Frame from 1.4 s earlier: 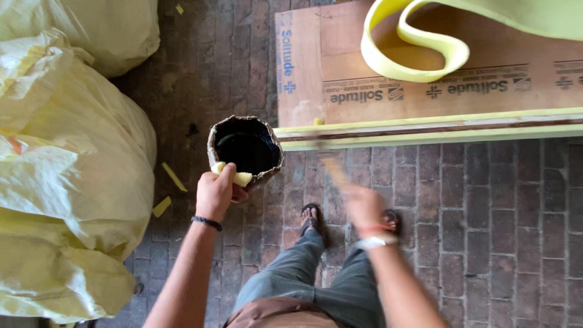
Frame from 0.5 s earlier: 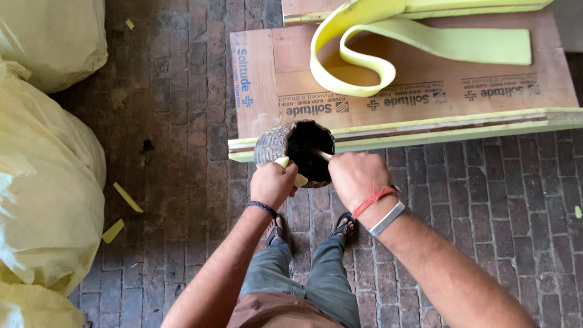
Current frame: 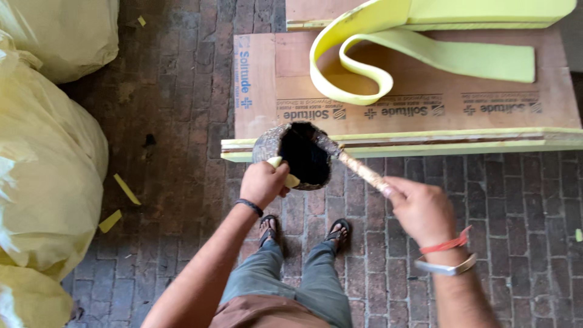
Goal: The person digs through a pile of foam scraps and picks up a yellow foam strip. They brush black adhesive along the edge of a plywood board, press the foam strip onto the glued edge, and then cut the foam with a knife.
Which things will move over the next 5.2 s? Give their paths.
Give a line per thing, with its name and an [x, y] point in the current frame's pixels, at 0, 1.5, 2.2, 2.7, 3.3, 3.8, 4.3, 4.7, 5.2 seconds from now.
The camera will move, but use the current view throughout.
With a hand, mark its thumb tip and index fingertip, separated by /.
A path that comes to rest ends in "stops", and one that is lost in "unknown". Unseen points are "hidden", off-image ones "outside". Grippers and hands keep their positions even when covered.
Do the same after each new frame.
crusty can of black adhesive with foam grip: [293, 156] [281, 143] [336, 142] [379, 134] [416, 127] [449, 138] [466, 139] [490, 142] [494, 164]
wooden glue brush stick: [357, 167] [416, 165] [429, 173] [482, 178] [506, 173] [493, 176] [543, 175] [547, 169] [538, 176]
left hand: [286, 164]/[285, 187] [263, 149]/[266, 168] [320, 146]/[321, 165] [365, 135]/[362, 155] [404, 127]/[395, 150] [439, 139]/[432, 160] [457, 142]/[452, 163] [483, 143]/[476, 164] [491, 173]/[490, 188]
right hand: [383, 186]/[384, 176] [411, 197]/[410, 199] [452, 193]/[453, 191] [477, 198]/[471, 200] [512, 190]/[499, 192] [509, 198]/[501, 200] [536, 196]/[538, 195] [550, 186]/[547, 188] [549, 199]/[542, 197]

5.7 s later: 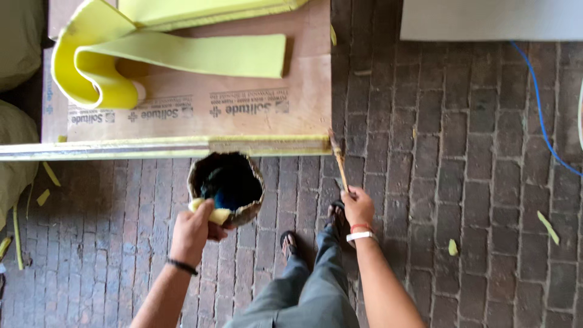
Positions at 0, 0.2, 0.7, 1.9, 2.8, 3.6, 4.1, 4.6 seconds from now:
crusty can of black adhesive with foam grip: [226, 187] [223, 194] [209, 201] [77, 221] [1, 253] outside outside outside
wooden glue brush stick: [340, 162] [347, 161] [339, 178] [142, 155] [3, 192] outside outside outside
left hand: [208, 201]/[221, 215] [206, 208]/[220, 224] [194, 218]/[210, 230] [69, 239]/[91, 241] outside/[19, 268] outside outside outside
right hand: [339, 181]/[346, 177] [344, 180]/[345, 180] [337, 202]/[342, 198] [162, 170]/[161, 160] [23, 183]/[33, 180] outside unknown

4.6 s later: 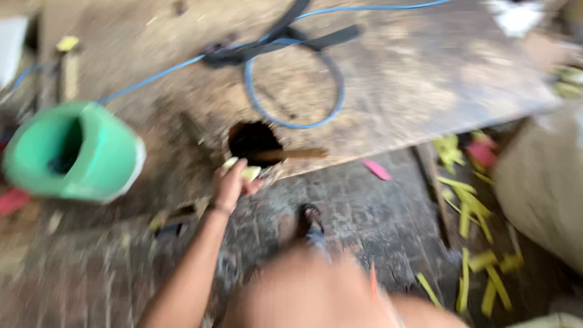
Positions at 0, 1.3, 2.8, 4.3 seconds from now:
left hand: [242, 160]/[252, 178] outside outside outside
right hand: [266, 287]/[256, 295] outside outside outside

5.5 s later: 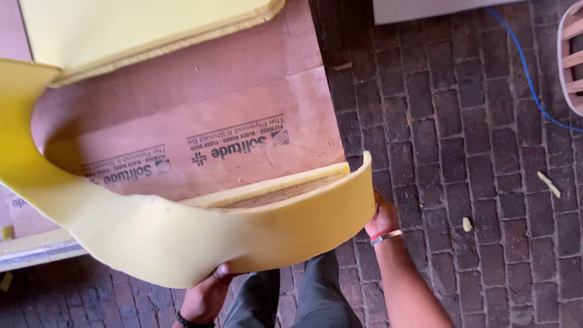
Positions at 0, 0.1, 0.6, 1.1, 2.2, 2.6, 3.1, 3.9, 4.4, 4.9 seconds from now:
long yellow foam strip: [118, 228] [127, 239] [130, 253] [117, 257] [129, 262] [120, 264] [94, 274] [142, 216] [107, 249] [127, 230]
left hand: [223, 266]/[228, 246] [220, 278]/[221, 252] [215, 299]/[209, 273] [207, 292]/[198, 265] [216, 296]/[196, 272] [214, 291]/[196, 274] [209, 281]/[194, 269] [95, 250]/[117, 224] [153, 262]/[153, 262] [58, 275]/[88, 231]
right hand: [372, 184]/[361, 179] [369, 188]/[360, 181] [366, 191]/[357, 184] [359, 177]/[356, 167] [364, 161]/[354, 165] [363, 164]/[355, 164] [368, 163]/[369, 153] [297, 187]/[295, 158] [268, 198]/[261, 169] [219, 215]/[207, 188]

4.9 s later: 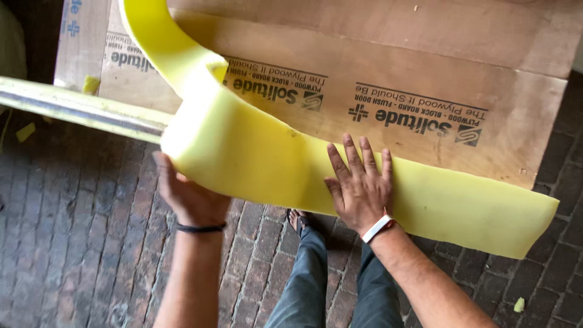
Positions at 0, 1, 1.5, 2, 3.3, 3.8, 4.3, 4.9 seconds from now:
long yellow foam strip: [237, 146] [181, 130] [170, 147] [143, 134] [190, 135] [199, 133] [158, 113] [120, 111]
left hand: [166, 160]/[203, 126] [60, 131]/[119, 101] outside outside [47, 120]/[37, 111] [53, 109]/[87, 115] [40, 74]/[43, 76] outside
right hand: [327, 178]/[330, 144] [255, 156]/[263, 116] [266, 167]/[276, 129] [228, 165]/[239, 127] [68, 120]/[66, 91] [151, 118]/[179, 88] [173, 108]/[199, 77] [146, 111]/[148, 74]

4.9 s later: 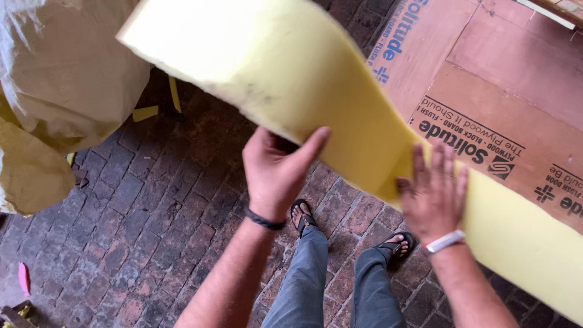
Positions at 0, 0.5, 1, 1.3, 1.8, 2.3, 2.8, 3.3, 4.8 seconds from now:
long yellow foam strip: [483, 219] [491, 231] [526, 267] [514, 265] [505, 261] [540, 262] [523, 305] [541, 266] [526, 247]
left hand: [315, 134]/[302, 123] [259, 140]/[239, 129] [351, 148]/[342, 111] [444, 217]/[454, 180] outside outside outside outside [387, 158]/[372, 127]
right hand: [398, 176]/[419, 140] [297, 160]/[298, 129] [470, 225]/[502, 206] [478, 236]/[500, 217] outside outside outside outside [433, 222]/[448, 181]

